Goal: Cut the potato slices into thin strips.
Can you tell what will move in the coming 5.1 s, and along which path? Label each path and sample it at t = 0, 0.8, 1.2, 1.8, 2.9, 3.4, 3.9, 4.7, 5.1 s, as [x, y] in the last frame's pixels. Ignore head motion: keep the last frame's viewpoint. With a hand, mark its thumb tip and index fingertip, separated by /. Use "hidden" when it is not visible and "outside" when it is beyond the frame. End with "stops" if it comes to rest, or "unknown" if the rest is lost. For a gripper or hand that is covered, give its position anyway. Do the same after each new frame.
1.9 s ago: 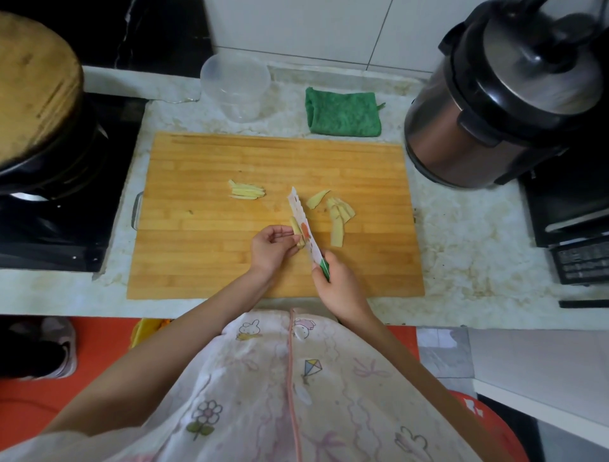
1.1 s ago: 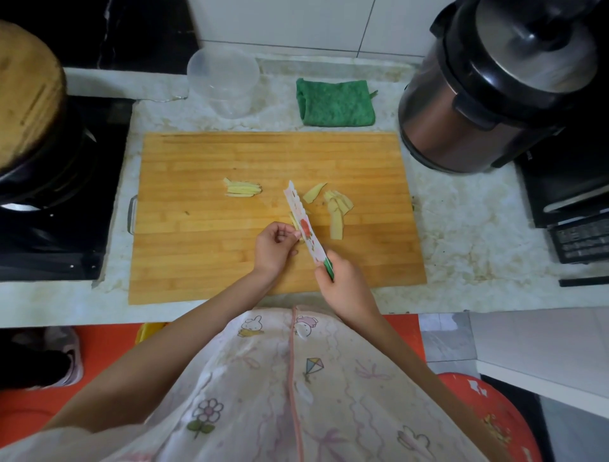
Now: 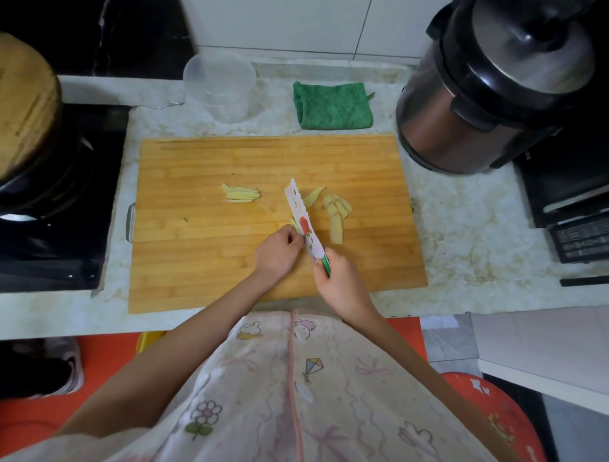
green-handled floral knife: [310, 235] [307, 231] [306, 231] [303, 228] [307, 246] [355, 236] stops
thick potato piece (stacked slices): [295, 227] [293, 224] [293, 225] [293, 224] [285, 232] [292, 239] [290, 221] [310, 234] [307, 235]
left hand: [297, 233]/[293, 244] [295, 232]/[292, 243] [295, 232]/[291, 243] [295, 233]/[292, 243] [287, 239]/[275, 217] [290, 239]/[280, 234] [288, 229]/[282, 223] [308, 238]/[317, 230] [303, 241]/[306, 234]
right hand: [317, 260]/[320, 270] [316, 261]/[321, 267] [316, 261]/[316, 261] [312, 255]/[314, 260] [317, 271]/[312, 260] [353, 259]/[347, 256] [350, 260]/[341, 249] [355, 260]/[348, 250] [353, 260]/[349, 247]

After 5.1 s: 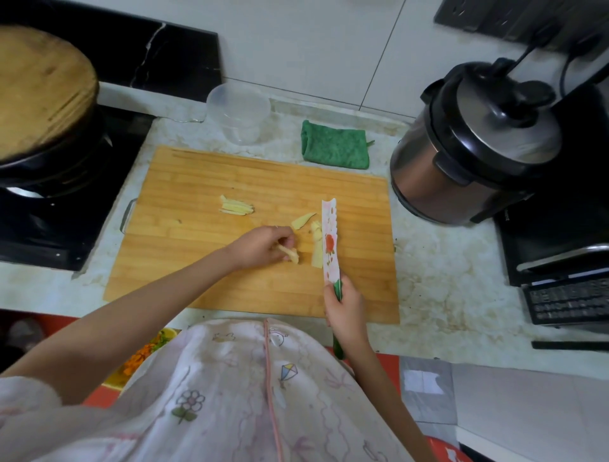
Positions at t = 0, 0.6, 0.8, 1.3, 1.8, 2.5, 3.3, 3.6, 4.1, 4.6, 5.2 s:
green-handled floral knife: [332, 263] [343, 190] [344, 186] [328, 186] [306, 188] [335, 154] [306, 100] [296, 156] [295, 236] [284, 272] [282, 269]
thick potato piece (stacked slices): [288, 252] [297, 214] [292, 211] [295, 196] [318, 178] [292, 161] [258, 127] [237, 197] [261, 248] [260, 256] [265, 260]
thin rectangular potato slice: [292, 256] hidden hidden hidden [308, 185] [291, 183] hidden hidden hidden hidden hidden
left hand: [284, 258]/[287, 251] [300, 218]/[304, 202] [299, 212]/[302, 199] [291, 197]/[289, 184] [314, 178]/[315, 160] [290, 161]/[283, 138] [270, 136]/[273, 130] [237, 196]/[226, 195] [260, 248]/[250, 251] [260, 266]/[249, 243] [261, 265]/[259, 256]
right hand: [326, 282]/[325, 270] [308, 219]/[311, 203] [311, 208]/[308, 203] [313, 199]/[308, 198] [305, 185]/[288, 173] [309, 164]/[304, 176] [271, 127]/[267, 135] [279, 172]/[305, 113] [291, 259]/[291, 239] [292, 300]/[282, 285] [289, 288]/[290, 284]

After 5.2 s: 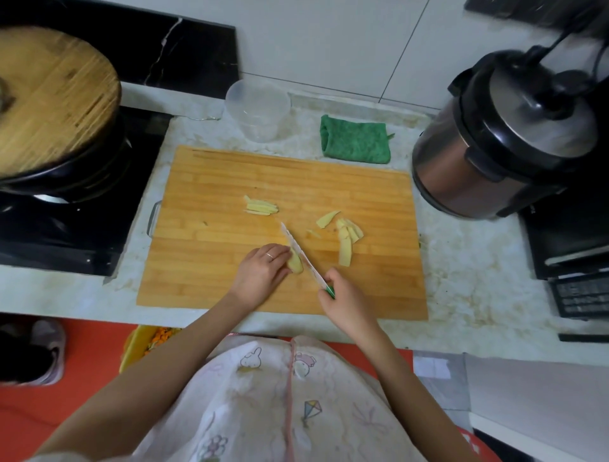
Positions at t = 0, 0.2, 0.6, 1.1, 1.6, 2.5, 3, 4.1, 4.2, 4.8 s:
green-handled floral knife: [314, 271] [313, 267] [303, 271] [305, 268] [316, 260] [330, 263] [377, 236] [331, 230] [343, 228] [351, 235]
thick potato piece (stacked slices): [294, 261] [294, 260] [293, 263] [295, 261] [297, 259] [270, 247] [291, 254] [295, 259] stops
small tapered potato slice: hidden hidden hidden hidden hidden [302, 249] [302, 249] [318, 240] [319, 242] [320, 245]
left hand: [290, 267]/[287, 256] [290, 264]/[287, 253] [289, 261]/[283, 253] [289, 257]/[288, 252] [290, 259]/[291, 252] [269, 251]/[265, 234] [285, 256]/[281, 245] [291, 246]/[292, 247] [291, 247]/[289, 246] [299, 279]/[302, 250]
right hand: [322, 290]/[323, 286] [327, 291]/[321, 270] [320, 291]/[311, 265] [319, 293]/[312, 266] [328, 284]/[322, 257] [340, 282]/[332, 275] [357, 262]/[360, 239] [308, 256]/[306, 242] [325, 260]/[319, 232] [342, 265]/[343, 233]

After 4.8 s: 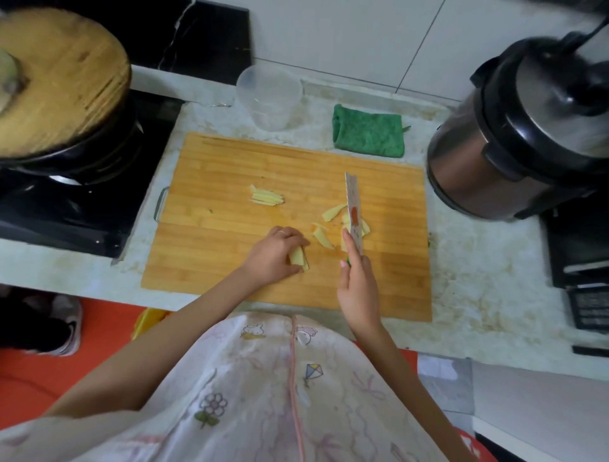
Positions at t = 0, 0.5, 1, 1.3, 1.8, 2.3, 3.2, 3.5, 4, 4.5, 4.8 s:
green-handled floral knife: [355, 231] [352, 238] [357, 240] [343, 247] [309, 262] [305, 261] [307, 262] [305, 261] [302, 258] [294, 262] [303, 261]
thick potato piece (stacked slices): [298, 255] [299, 259] [292, 255] stops
left hand: [300, 271]/[306, 242] [306, 277]/[302, 250] [295, 265]/[293, 244] [288, 272]/[295, 239] [271, 268]/[288, 251] [280, 260]/[282, 257] [285, 261]/[283, 254] [285, 260]/[285, 254] [286, 259]/[286, 252] [286, 259]/[280, 255] [287, 257]/[284, 249]
right hand: [344, 260]/[347, 228] [344, 266]/[349, 235] [349, 269]/[359, 241] [338, 275]/[347, 248] [314, 284]/[312, 262] [309, 282]/[309, 262] [313, 282]/[311, 274] [314, 282]/[312, 272] [317, 285]/[311, 266] [310, 285]/[305, 263] [316, 286]/[312, 260]

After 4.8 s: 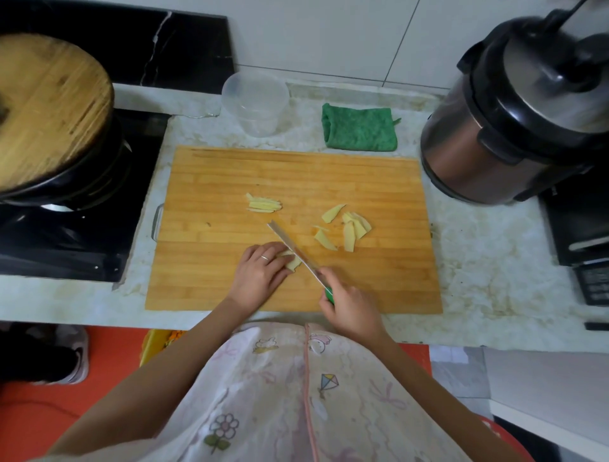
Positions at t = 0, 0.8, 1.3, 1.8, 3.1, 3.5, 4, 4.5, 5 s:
green-handled floral knife: [307, 267] [307, 269] [291, 272] [286, 271] [281, 270] [273, 264] [277, 271] [276, 271] [271, 269]
left hand: [291, 264]/[287, 255] [292, 261]/[287, 254] [270, 258]/[262, 258] [261, 258]/[259, 262] [260, 263]/[258, 267] [261, 259]/[260, 262] [260, 259]/[255, 267] [257, 259]/[256, 266] [256, 261]/[258, 266]
right hand: [323, 291]/[317, 265] [325, 291]/[314, 260] [315, 294]/[299, 264] [311, 290]/[294, 264] [306, 291]/[289, 262] [296, 286]/[280, 258] [304, 291]/[285, 263] [304, 290]/[285, 263] [300, 286]/[280, 262]

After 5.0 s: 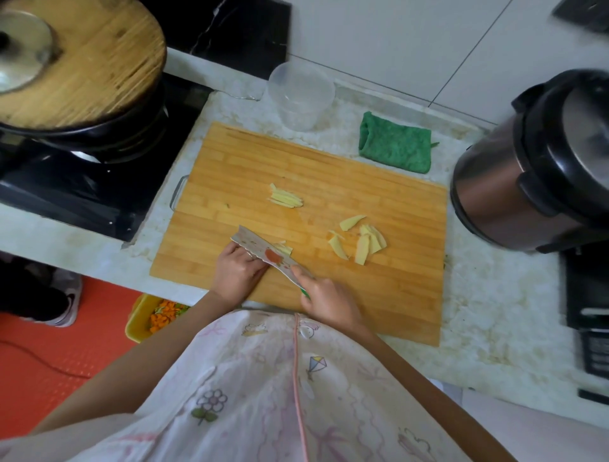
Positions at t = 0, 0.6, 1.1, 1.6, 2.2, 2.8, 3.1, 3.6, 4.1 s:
green-handled floral knife: [282, 264] [277, 256] [282, 265] [276, 256] [317, 217] [341, 233] [331, 245] [320, 256] [338, 251]
small bunch of potato strips: [284, 249] [284, 249] [284, 249] [284, 249] [291, 229] [295, 210] [295, 208] [296, 205] [296, 202]
left hand: [267, 253]/[268, 257] [267, 251]/[262, 260] [268, 250]/[264, 259] [268, 249]/[264, 260] [284, 241]/[281, 219] [284, 205]/[288, 203] [275, 180]/[280, 177] [302, 233]/[312, 225] [285, 198]/[291, 196]
right hand: [306, 287]/[291, 259] [299, 277]/[285, 251] [307, 286]/[292, 259] [302, 277]/[286, 252] [328, 240]/[317, 228] [343, 255]/[342, 264] [352, 281]/[339, 245] [349, 278]/[328, 251] [361, 279]/[348, 254]

